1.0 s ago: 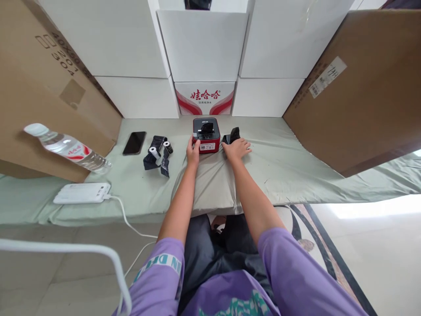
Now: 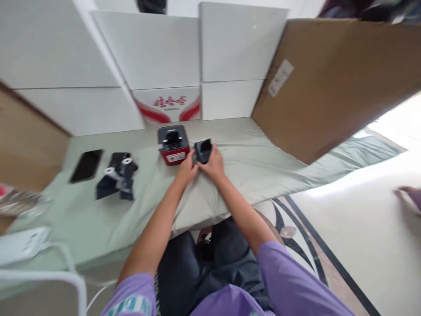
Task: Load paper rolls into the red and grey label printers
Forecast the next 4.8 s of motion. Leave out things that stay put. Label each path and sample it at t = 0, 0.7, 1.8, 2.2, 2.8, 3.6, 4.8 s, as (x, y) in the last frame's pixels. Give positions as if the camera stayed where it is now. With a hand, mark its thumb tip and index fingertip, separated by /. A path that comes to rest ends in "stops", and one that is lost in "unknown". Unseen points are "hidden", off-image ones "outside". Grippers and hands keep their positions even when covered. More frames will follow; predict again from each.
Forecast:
grey label printer: (203, 152) (210, 153) (209, 152) (207, 154) (208, 158) stops
paper roll with narrow dark tail: hidden hidden hidden hidden (207, 151) (205, 152) (144, 142)
left hand: (202, 163)/(203, 149) (200, 164)/(200, 150) (202, 161)/(201, 144) (203, 154)/(199, 144) (206, 157)/(208, 154) (198, 157)/(202, 156) unknown
right hand: (206, 160)/(221, 141) (203, 164)/(223, 143) (203, 163)/(222, 142) (203, 167)/(217, 144) (213, 160)/(212, 150) (211, 153)/(207, 149) (145, 147)/(136, 143)

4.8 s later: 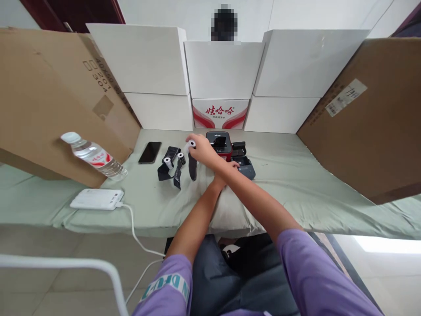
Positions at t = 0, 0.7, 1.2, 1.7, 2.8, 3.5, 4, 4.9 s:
paper roll with narrow dark tail: (191, 144) (182, 151) (186, 155) (190, 159) stops
paper roll with wide dark tail: (168, 162) (168, 162) (162, 153) (238, 143) (241, 156) (240, 161) stops
right hand: (193, 148)/(186, 143) (184, 150)/(178, 149) (161, 157)/(155, 154) (239, 148)/(239, 140) (241, 157)/(239, 153) (244, 156)/(241, 151) (244, 153)/(242, 146) (243, 155)/(241, 146)

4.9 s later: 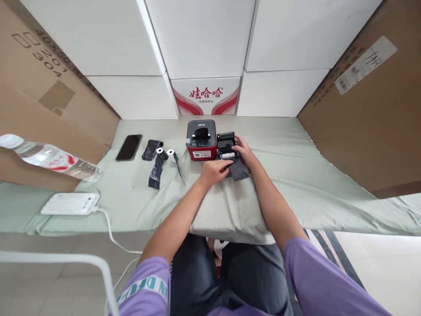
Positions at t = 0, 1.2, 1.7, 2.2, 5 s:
left hand: (226, 167)/(232, 163) (223, 158)/(225, 151) stops
right hand: (231, 147)/(230, 135) (230, 148)/(226, 146) (231, 150)/(225, 146) (231, 153)/(226, 143) (235, 144)/(232, 140)

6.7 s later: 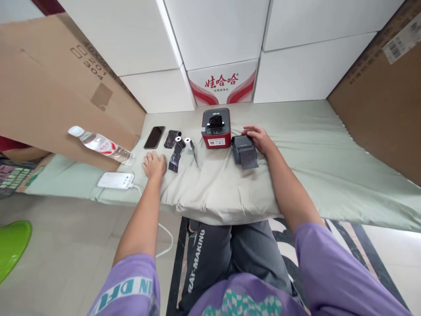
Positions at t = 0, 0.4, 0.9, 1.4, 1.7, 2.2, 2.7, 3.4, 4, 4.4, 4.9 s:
grey label printer: (244, 150) (244, 150) (244, 150) (244, 150) (244, 150) (244, 150) (245, 149) (245, 147) (248, 134) (251, 136) (251, 136)
left hand: (162, 156)/(153, 153) (162, 155)/(154, 152) (162, 155)/(154, 152) (162, 155)/(154, 152) (162, 155)/(154, 152) (162, 156)/(154, 152) (162, 156)/(155, 152) (162, 157)/(156, 153) (162, 157)/(155, 154) (166, 151)/(161, 139) (201, 144)/(197, 126)
right hand: (247, 134)/(245, 129) (245, 137)/(244, 131) (243, 136)/(243, 131) (243, 136)/(243, 131) (243, 136)/(242, 131) (242, 136)/(243, 131) (248, 139)/(247, 134) (235, 157)/(258, 137) (235, 144)/(260, 125) (219, 147)/(230, 131) (223, 148)/(229, 135)

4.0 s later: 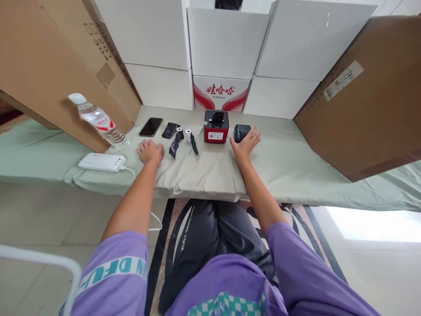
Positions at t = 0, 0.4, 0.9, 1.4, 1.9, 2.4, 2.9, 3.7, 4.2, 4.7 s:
left hand: (160, 145)/(151, 141) (169, 136)/(165, 125) (204, 133)/(203, 118) (213, 139)/(215, 131) (213, 138)/(213, 131) (205, 135)/(208, 125) (205, 131)/(208, 122) (205, 130)/(208, 122) (212, 123)/(216, 123) (211, 126)/(213, 125)
right hand: (232, 139)/(252, 126) (217, 140)/(227, 129) (220, 142)/(226, 132) (221, 142)/(225, 133) stops

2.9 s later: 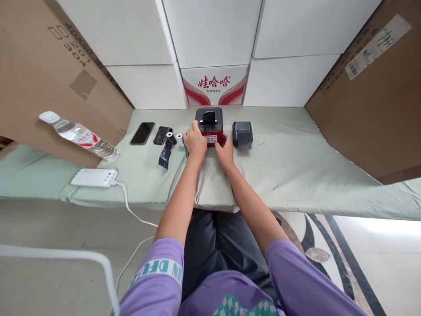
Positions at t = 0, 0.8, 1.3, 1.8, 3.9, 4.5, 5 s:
paper roll with black printed strip: (170, 138) (170, 138) (170, 138) hidden (166, 104) (184, 107) (197, 112)
left hand: (197, 134)/(199, 123) (196, 133)/(199, 122) (205, 122)/(211, 121) (205, 126)/(208, 124) (160, 108)/(160, 100) (184, 109)/(181, 103) (198, 111)/(191, 108)

